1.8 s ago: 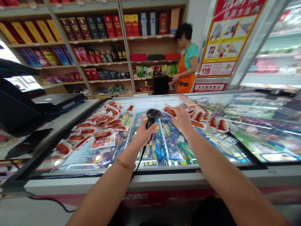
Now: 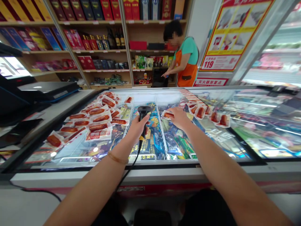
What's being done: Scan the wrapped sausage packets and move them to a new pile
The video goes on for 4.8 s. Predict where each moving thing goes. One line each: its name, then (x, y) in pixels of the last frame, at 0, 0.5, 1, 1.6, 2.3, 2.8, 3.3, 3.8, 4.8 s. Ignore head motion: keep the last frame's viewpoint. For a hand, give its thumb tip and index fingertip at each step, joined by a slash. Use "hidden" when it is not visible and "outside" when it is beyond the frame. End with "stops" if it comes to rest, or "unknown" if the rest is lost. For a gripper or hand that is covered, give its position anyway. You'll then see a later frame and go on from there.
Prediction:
black handheld barcode scanner: (143, 113) (151, 113) (154, 115) (139, 109) (69, 109) (137, 106) (145, 113) (145, 113) (155, 112)
wrapped sausage packet: (169, 116) (170, 109) (171, 107) (164, 110) (102, 107) stops
wrapped sausage packet: (200, 112) (200, 112) (200, 112) (200, 112) (200, 112) (192, 111) (183, 110) (177, 116) (173, 106)
left hand: (151, 114)/(146, 119) (156, 121)/(152, 123) (158, 127)/(155, 126) (147, 114)/(143, 117) (83, 109)/(80, 113) (146, 109)/(142, 111) (153, 117)/(148, 119) (153, 120)/(148, 120) (158, 125)/(155, 123)
right hand: (172, 116)/(168, 111) (173, 113)/(172, 107) (173, 111)/(173, 104) (168, 113)/(165, 106) (115, 107)/(115, 100) (184, 111)/(184, 107) (180, 111)/(180, 111) (177, 121)/(180, 116) (173, 109)/(173, 104)

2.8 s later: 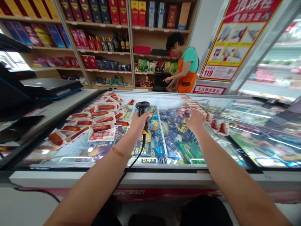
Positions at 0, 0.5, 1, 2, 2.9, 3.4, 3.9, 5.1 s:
black handheld barcode scanner: (142, 109) (149, 116) (149, 116) (159, 116) (53, 103) (119, 104) (153, 115) (164, 116)
wrapped sausage packet: (193, 117) (185, 115) (179, 121) (176, 111) (107, 110) (105, 113) stops
wrapped sausage packet: hidden (197, 116) (197, 116) (197, 116) (197, 116) (197, 116) (190, 116) (180, 112)
left hand: (151, 112)/(146, 114) (156, 121)/(151, 122) (156, 123)/(151, 123) (161, 129)/(158, 126) (72, 106)/(67, 109) (129, 107)/(125, 109) (161, 119)/(156, 122) (169, 127)/(165, 125)
right hand: (186, 117)/(185, 112) (182, 116)/(182, 116) (179, 125)/(181, 121) (175, 114)/(175, 108) (114, 111)/(112, 103) (159, 112)/(158, 108) (193, 119)/(189, 114) (180, 115)/(181, 110)

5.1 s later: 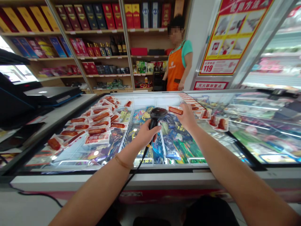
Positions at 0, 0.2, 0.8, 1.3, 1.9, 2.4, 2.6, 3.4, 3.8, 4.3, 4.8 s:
black handheld barcode scanner: (157, 116) (158, 116) (158, 117) (100, 104) (72, 107) (141, 111) (145, 114) (149, 117) (154, 115) (155, 116) (123, 102)
wrapped sausage packet: (175, 110) (177, 109) (176, 110) (143, 106) (104, 104) stops
wrapped sausage packet: (195, 109) (195, 109) (195, 109) (195, 109) (195, 109) (195, 109) (192, 110) (174, 116) (173, 109) (172, 108) (156, 104)
left hand: (162, 127)/(159, 125) (163, 128)/(159, 127) (164, 128)/(159, 127) (111, 106)/(108, 110) (85, 108)/(83, 112) (149, 112)/(146, 116) (153, 117)/(149, 121) (156, 122)/(152, 123) (158, 127)/(156, 125) (157, 127)/(155, 126) (130, 107)/(127, 113)
right hand: (176, 114)/(177, 108) (177, 112)/(179, 107) (177, 112)/(178, 107) (145, 109)/(143, 102) (115, 105)/(117, 101) (189, 113)/(187, 108) (193, 114)/(189, 112) (173, 119)/(176, 113) (173, 112)/(175, 107) (172, 111)/(175, 106) (158, 107)/(159, 100)

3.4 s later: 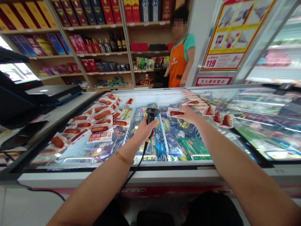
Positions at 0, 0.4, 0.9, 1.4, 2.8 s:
black handheld barcode scanner: (151, 114) (157, 112) (158, 113) (125, 99) (146, 111)
wrapped sausage packet: (176, 113) (176, 106) (175, 105) (159, 101) (100, 109)
left hand: (159, 119)/(155, 121) (161, 124)/(159, 122) (160, 125)/(158, 123) (133, 104)/(129, 110) (154, 112)/(150, 116)
right hand: (175, 116)/(178, 110) (176, 109)/(178, 104) (175, 108)/(177, 103) (161, 104)/(162, 96) (189, 110)/(186, 108)

